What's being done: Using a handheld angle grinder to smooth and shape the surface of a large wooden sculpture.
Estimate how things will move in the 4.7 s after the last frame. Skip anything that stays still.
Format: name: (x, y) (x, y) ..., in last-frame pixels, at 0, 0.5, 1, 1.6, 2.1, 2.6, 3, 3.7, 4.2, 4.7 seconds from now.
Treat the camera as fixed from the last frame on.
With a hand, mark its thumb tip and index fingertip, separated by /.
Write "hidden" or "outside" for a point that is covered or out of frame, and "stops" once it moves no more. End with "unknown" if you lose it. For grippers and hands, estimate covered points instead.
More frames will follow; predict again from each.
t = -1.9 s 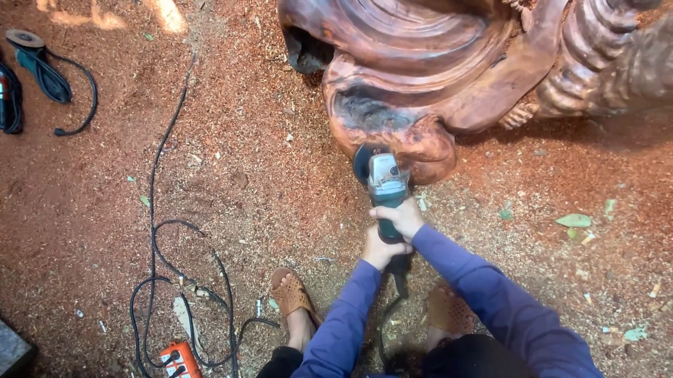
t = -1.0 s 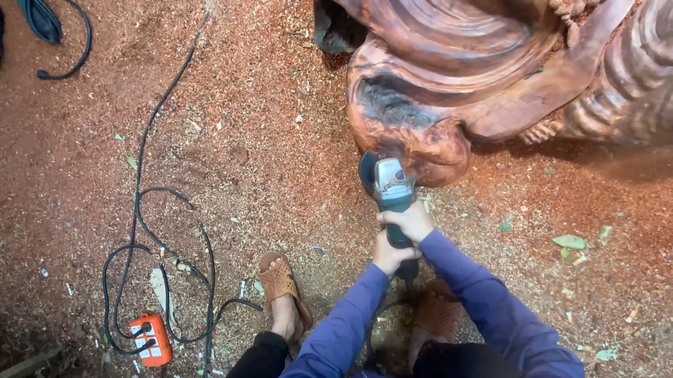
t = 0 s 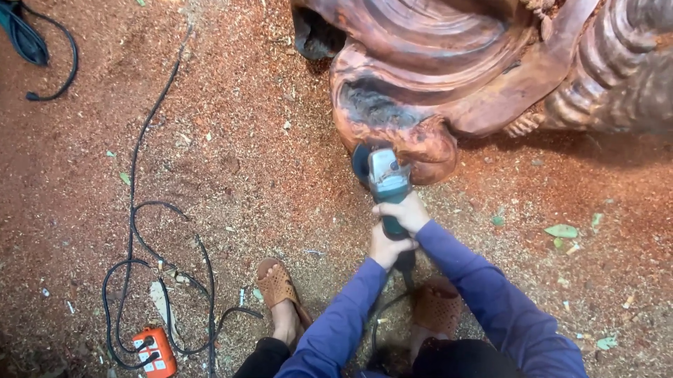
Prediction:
teal and silver angle grinder: (391, 192) (386, 194) (383, 187) (380, 184) (395, 173) (397, 166) (405, 168) (405, 179) (402, 186) (400, 194)
left hand: (422, 245)/(409, 231) (419, 245)/(404, 231) (417, 239)/(401, 225) (411, 240)/(399, 228) (406, 235)/(399, 217) (409, 230)/(400, 212) (414, 234)/(407, 215) (415, 239)/(408, 220) (420, 245)/(410, 227) (422, 250)/(411, 234)
right hand: (369, 212)/(379, 194) (365, 216)/(375, 195) (366, 209)/(373, 192) (364, 205)/(373, 188) (370, 188)/(381, 176) (379, 180)/(385, 175) (387, 181)/(393, 178) (381, 193)/(392, 182) (374, 200)/(387, 184) (376, 211)/(386, 197)

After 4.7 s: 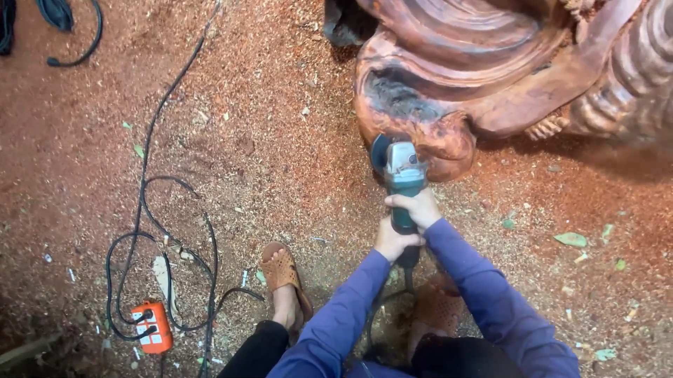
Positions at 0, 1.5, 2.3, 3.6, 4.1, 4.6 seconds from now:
teal and silver angle grinder: (406, 185) (411, 188) (407, 190) (417, 197) stops
left hand: (423, 242)/(414, 226) (427, 246)/(419, 229) (427, 247)/(416, 230) (430, 254)/(419, 235) stops
right hand: (380, 201)/(391, 187) (387, 203)/(398, 189) (386, 206)/(395, 194) (390, 210)/(401, 198) stops

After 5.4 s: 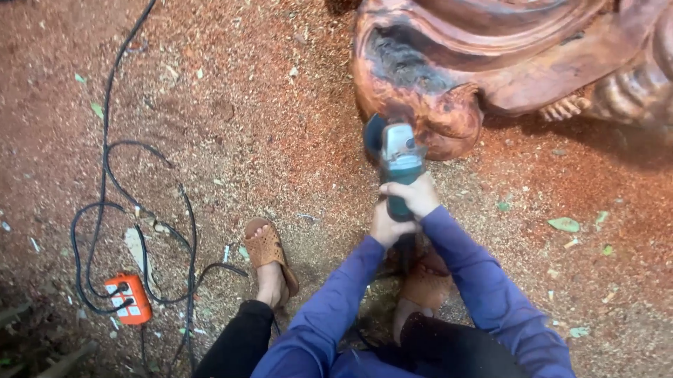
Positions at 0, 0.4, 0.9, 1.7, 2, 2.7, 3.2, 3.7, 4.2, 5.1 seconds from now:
teal and silver angle grinder: (402, 171) (401, 173) (407, 173) (404, 166) (414, 160) (414, 159) (410, 158) (412, 162) (410, 160) (417, 151)
left hand: (425, 227)/(412, 206) (433, 223)/(421, 207) (446, 221)/(434, 208) (441, 215)/(430, 202) (440, 215)/(430, 199) (442, 214)/(431, 196) (441, 212)/(430, 195) (438, 216)/(430, 199) (437, 214)/(429, 198) (439, 209)/(430, 192)
right hand: (375, 189)/(386, 175) (380, 194)/(391, 179) (385, 198)/(395, 176) (382, 192)/(391, 171) (386, 183)/(398, 155) (389, 183)/(399, 162) (385, 183)/(396, 160) (384, 185)/(395, 166) (383, 183)/(394, 163) (386, 174)/(400, 152)

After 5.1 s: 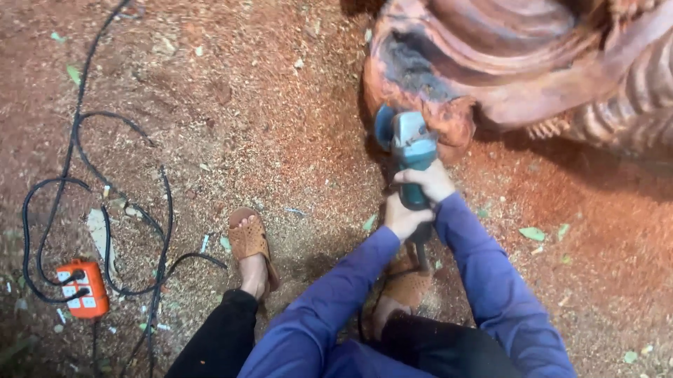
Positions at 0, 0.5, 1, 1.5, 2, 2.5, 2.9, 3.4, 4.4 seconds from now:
teal and silver angle grinder: (416, 159) (404, 165) (407, 167) (411, 164) (407, 163) (404, 165) (403, 162) (407, 160) (401, 168)
right hand: (389, 178)/(401, 158) (382, 186)/(393, 167) (384, 187)/(394, 170) (386, 184)/(396, 165) (384, 183)/(393, 166) (381, 187)/(391, 170) (381, 184)/(390, 170) (386, 183)/(393, 168) (380, 191)/(386, 177)

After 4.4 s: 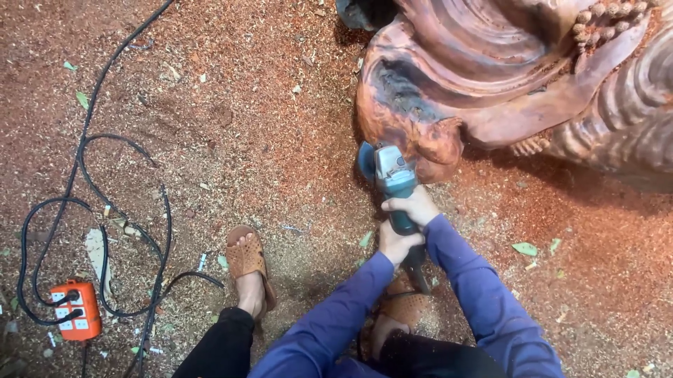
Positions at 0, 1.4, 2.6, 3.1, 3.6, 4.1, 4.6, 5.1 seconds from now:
teal and silver angle grinder: (399, 187) (397, 172) (388, 173) (393, 174) (388, 176) (383, 181) (381, 183) (389, 184)
left hand: (423, 239)/(414, 224) (416, 226)/(406, 209) (371, 232)/(368, 209) (373, 234)/(371, 210) (373, 237)/(369, 214) (376, 240)/(371, 219) (381, 242)/(373, 220) (386, 242)/(379, 220)
right hand: (379, 208)/(385, 195) (371, 190)/(382, 172) (371, 179)/(380, 173) (377, 176)/(384, 172) (371, 180)/(378, 172) (367, 190)/(374, 180) (367, 194)/(373, 185) (371, 192)/(379, 184)

